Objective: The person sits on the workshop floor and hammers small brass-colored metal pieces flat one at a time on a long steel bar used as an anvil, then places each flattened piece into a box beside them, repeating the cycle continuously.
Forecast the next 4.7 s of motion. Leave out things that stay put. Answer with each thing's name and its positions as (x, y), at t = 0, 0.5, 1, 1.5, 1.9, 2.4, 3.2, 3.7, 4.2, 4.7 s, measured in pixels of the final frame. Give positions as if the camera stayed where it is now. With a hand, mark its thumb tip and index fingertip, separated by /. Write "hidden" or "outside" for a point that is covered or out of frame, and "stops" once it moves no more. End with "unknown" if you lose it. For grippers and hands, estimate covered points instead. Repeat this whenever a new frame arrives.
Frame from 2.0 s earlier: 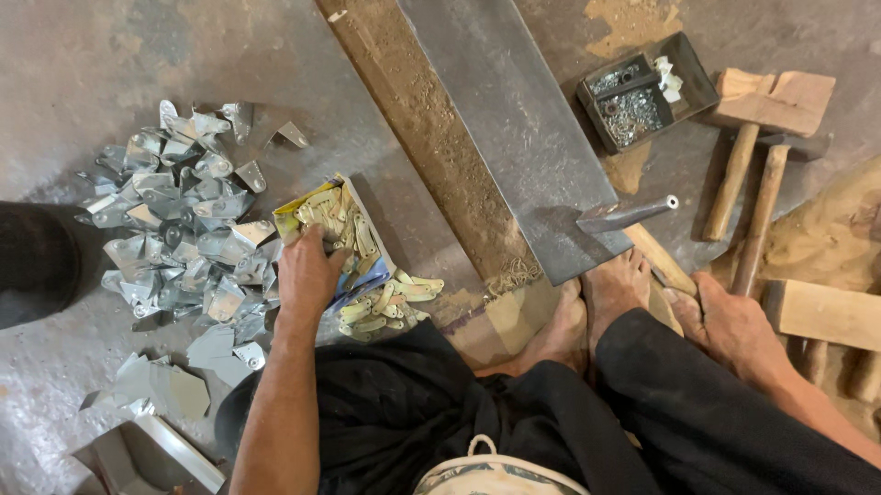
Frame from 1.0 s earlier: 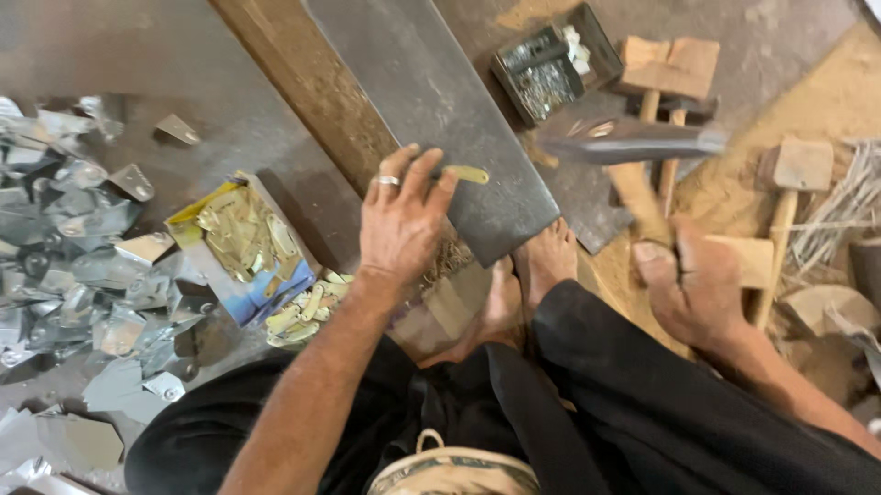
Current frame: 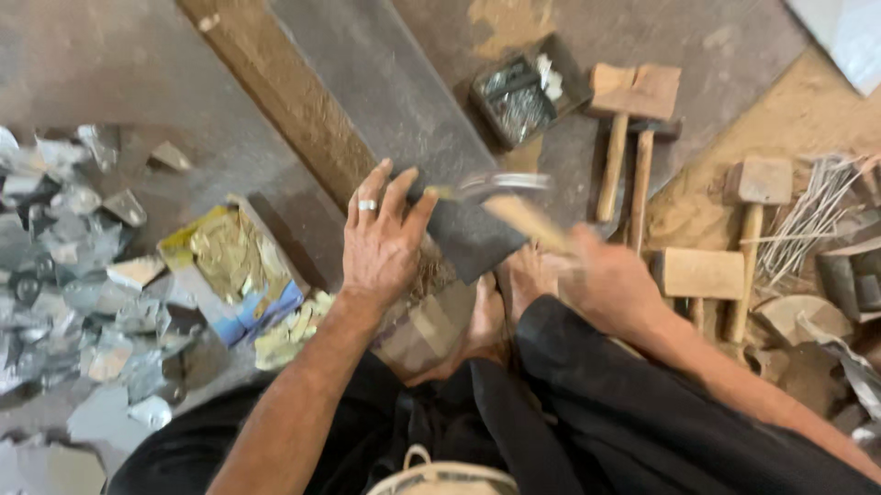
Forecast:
steel hammer with wooden handle: (520, 213) (553, 240) (519, 204) (508, 203) (504, 204) (636, 8) (523, 207) (522, 197) (514, 184) (560, 159)
small brass-colored metal strip: hidden hidden hidden hidden hidden hidden hidden (417, 187) (442, 186) (442, 185)
left hand: (414, 221)/(431, 192) (446, 199)/(445, 189) (422, 183)/(406, 186) (425, 180)/(408, 185) (420, 182)/(391, 177) (264, 266)/(254, 263) (259, 294)/(251, 290) (398, 205)/(395, 195) (413, 215)/(424, 183) (414, 217)/(425, 187)
right hand: (563, 272)/(576, 247) (578, 286)/(597, 274) (562, 252)/(563, 239) (548, 247)/(565, 243) (543, 255)/(559, 241) (544, 165)/(542, 159) (562, 274)/(575, 250) (557, 256)/(567, 252) (557, 243)/(574, 233) (592, 237)/(600, 225)

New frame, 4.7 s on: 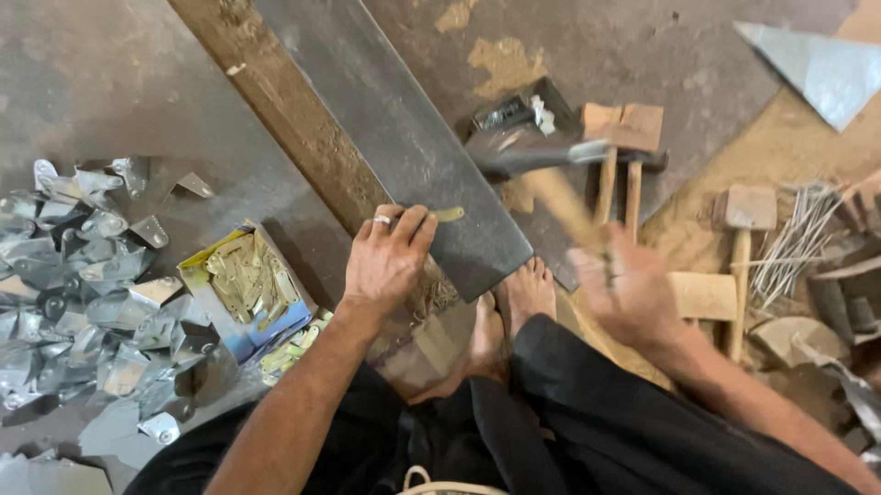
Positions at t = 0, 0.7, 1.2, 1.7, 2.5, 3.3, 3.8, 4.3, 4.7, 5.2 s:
steel hammer with wooden handle: (555, 191) (536, 262) (627, 225) (565, 258) (541, 256) (542, 256) (637, 232) (646, 258) (671, 258) (548, 276)
small brass-colored metal strip: (445, 214) (442, 217) (441, 219) (442, 218) (386, 306) hidden hidden hidden hidden hidden
left hand: (419, 245)/(429, 216) (448, 209)/(449, 202) (428, 212)/(413, 215) (431, 209)/(416, 214) (373, 299)/(364, 285) (250, 287)/(239, 281) (451, 225)/(432, 220) (447, 227)/(430, 222) (448, 225)/(432, 219) (460, 227)/(458, 218)
right hand: (586, 263)/(594, 253) (554, 301)/(574, 295) (591, 274)/(592, 278) (559, 296)/(557, 295) (563, 300)/(573, 282) (561, 304)/(571, 272) (622, 273)/(614, 274) (575, 269)/(583, 274) (609, 275)/(607, 285) (572, 314)/(582, 299)

